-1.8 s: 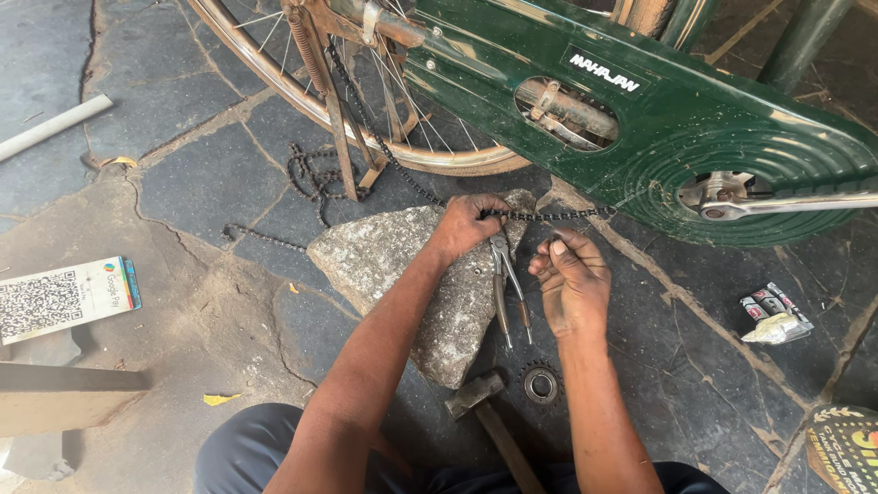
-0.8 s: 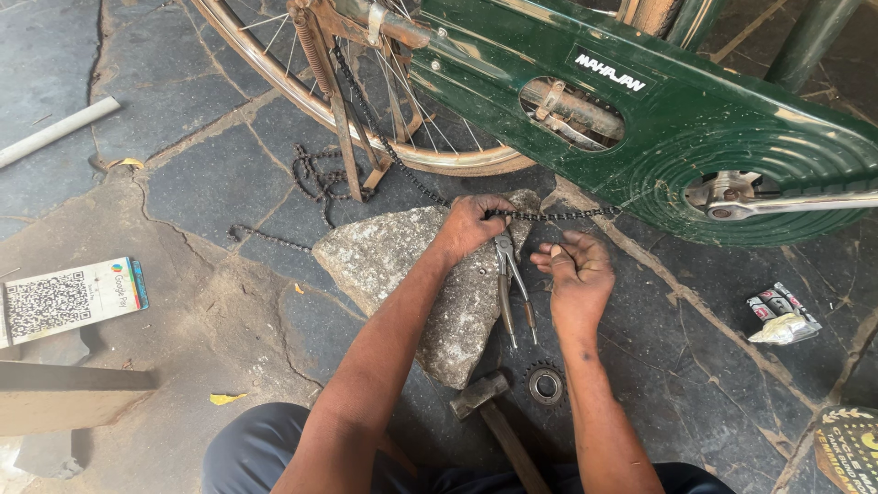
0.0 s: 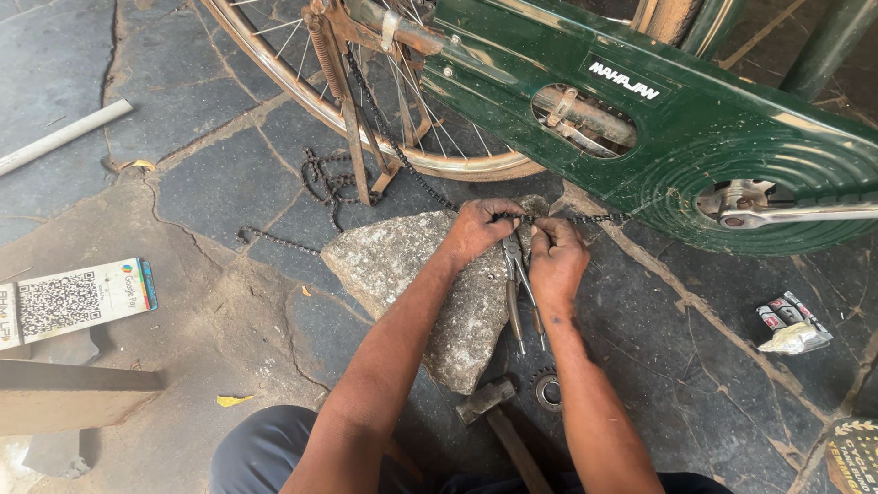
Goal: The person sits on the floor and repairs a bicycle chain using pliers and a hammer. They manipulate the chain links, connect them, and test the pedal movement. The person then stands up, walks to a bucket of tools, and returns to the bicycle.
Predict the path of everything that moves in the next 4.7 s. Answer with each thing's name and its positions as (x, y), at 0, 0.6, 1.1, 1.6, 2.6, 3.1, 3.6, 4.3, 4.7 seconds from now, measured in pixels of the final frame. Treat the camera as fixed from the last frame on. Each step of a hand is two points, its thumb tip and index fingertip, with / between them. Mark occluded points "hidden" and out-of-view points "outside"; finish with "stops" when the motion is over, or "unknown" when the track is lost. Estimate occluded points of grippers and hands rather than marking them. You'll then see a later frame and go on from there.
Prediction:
black bicycle drive chain: (510, 217) (511, 217) (513, 218) (516, 219) (518, 218) (522, 227) stops
metal pliers: (519, 288) (519, 288) (519, 288) (519, 288) (529, 280) (546, 306) (542, 286) stops
left hand: (513, 224)/(520, 213) (515, 225)/(519, 215) (517, 230)/(518, 216) (514, 229)/(517, 214) (518, 227)/(517, 213) (519, 237)/(522, 221) (516, 240)/(523, 224) (519, 243)/(527, 228) (510, 239)/(524, 223)
right hand: (538, 230)/(539, 223) (536, 226)/(543, 221) (535, 228)/(545, 228) (534, 234)/(537, 225) (515, 296)/(529, 273) (542, 362)/(531, 304) (559, 337)/(527, 288) (551, 322)/(524, 295) (553, 319)/(526, 295)

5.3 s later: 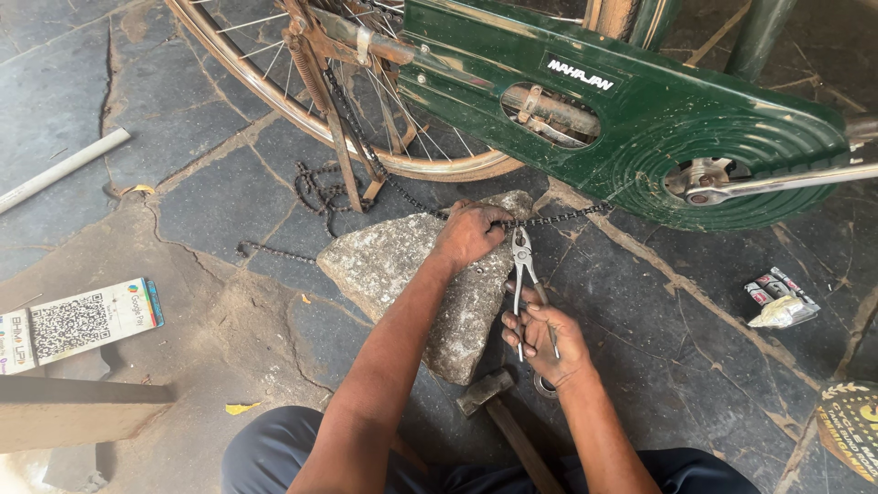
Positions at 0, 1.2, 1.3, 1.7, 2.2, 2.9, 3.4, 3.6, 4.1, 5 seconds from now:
black bicycle drive chain: (508, 224) (504, 196) (502, 195) (504, 192) (502, 190) (537, 205) (532, 207) (522, 200) (498, 209) (528, 200)
metal pliers: (527, 277) (547, 314) (548, 314) (545, 316) (543, 317) (523, 260) (522, 259) (534, 267) (572, 305) (610, 336)
left hand: (495, 234)/(508, 219) (492, 199)/(501, 197) (492, 199)/(500, 196) (491, 192)/(498, 193) (489, 187)/(494, 190) (495, 200)/(504, 197) (494, 206)/(506, 199) (496, 206)/(506, 201) (485, 208)/(489, 197) (571, 390)/(573, 377)
right hand: (531, 307)/(510, 289) (550, 333)/(540, 318) (550, 331)/(540, 318) (549, 330)/(537, 320) (546, 329)/(533, 321) (536, 289)/(504, 258) (538, 286)/(502, 261) (547, 278)/(514, 267) (574, 310)/(559, 299) (741, 208)/(697, 175)

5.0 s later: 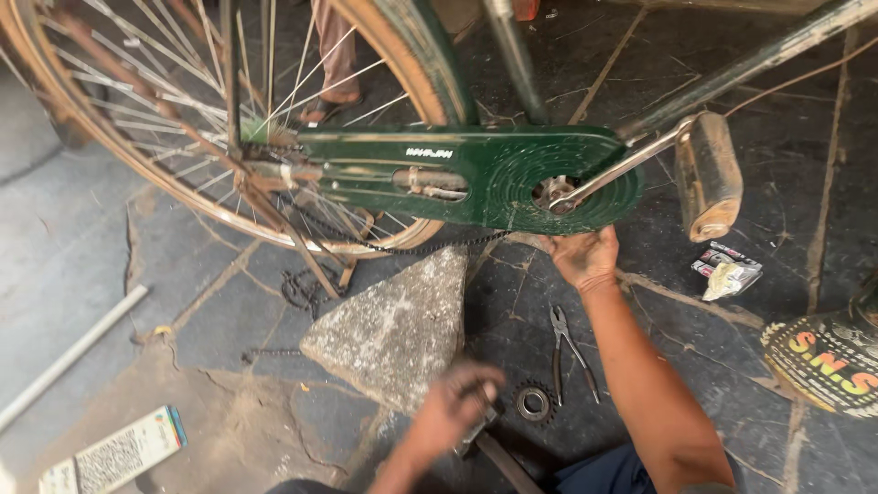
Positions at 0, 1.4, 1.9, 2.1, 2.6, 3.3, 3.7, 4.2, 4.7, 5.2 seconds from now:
black bicycle drive chain: (418, 250) (440, 233) (426, 229) (426, 229) (426, 236) (284, 153) (288, 152) (292, 150) stops
bicycle pedal with crank arm: (708, 176) (708, 176) (708, 176) (708, 176) (708, 176) (708, 176) (708, 176) (708, 176) (535, 152) (499, 159)
left hand: (492, 391)/(498, 381) (499, 231)/(539, 217) (485, 235)/(546, 219) (483, 235)/(545, 218) (483, 234)/(545, 226) (504, 224)/(569, 212) (506, 226)/(561, 215) (510, 223)/(561, 219) (475, 134)/(572, 137) (494, 151)/(531, 150)
right hand: (603, 207)/(566, 192) (676, 194)/(609, 177) (715, 190)/(639, 162) (692, 192)/(636, 166) (668, 201)/(611, 175) (712, 196)/(641, 174) (713, 190)/(644, 167) (716, 188)/(653, 156) (713, 184)/(649, 153) (710, 180)/(643, 155)

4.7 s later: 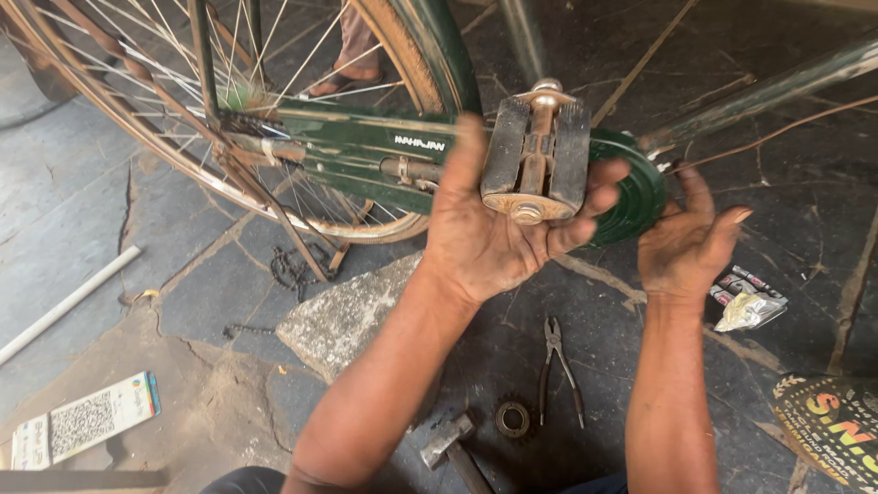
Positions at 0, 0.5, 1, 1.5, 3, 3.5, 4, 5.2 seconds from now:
bicycle pedal with crank arm: (536, 155) (497, 161) (491, 166) (475, 171) hidden hidden hidden hidden
left hand: (456, 130)/(577, 145) (475, 155)/(526, 156) (497, 140)/(538, 156) (493, 145)/(529, 157) (542, 137)/(568, 157) (575, 147)/(590, 152) (458, 227)/(475, 213) outside
right hand: (751, 215)/(678, 165) (748, 210)/(671, 166) (754, 203)/(672, 167) (691, 198)/(658, 174) (524, 391)/(527, 366) (522, 401)/(529, 380) (535, 410)/(550, 399) unknown

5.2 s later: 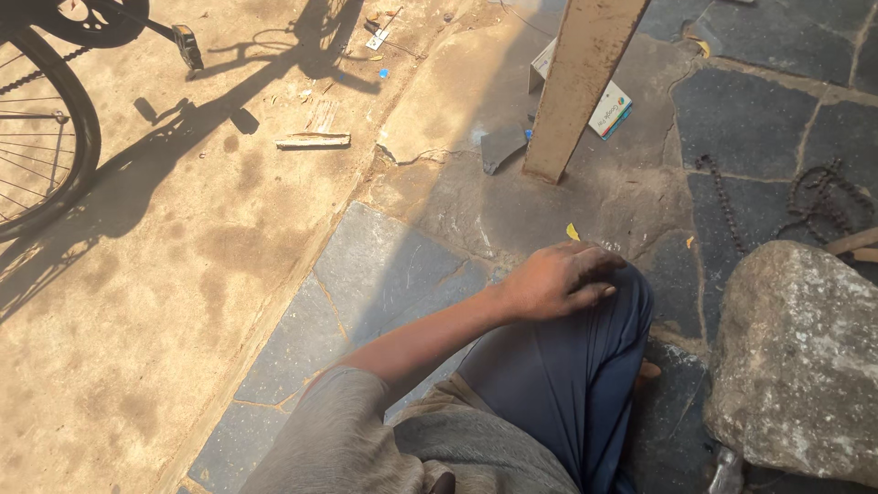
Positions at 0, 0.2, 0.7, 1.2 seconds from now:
left hand: (610, 292)/(622, 261) (624, 306)/(640, 274) (634, 323)/(655, 293) (631, 343)/(655, 309)

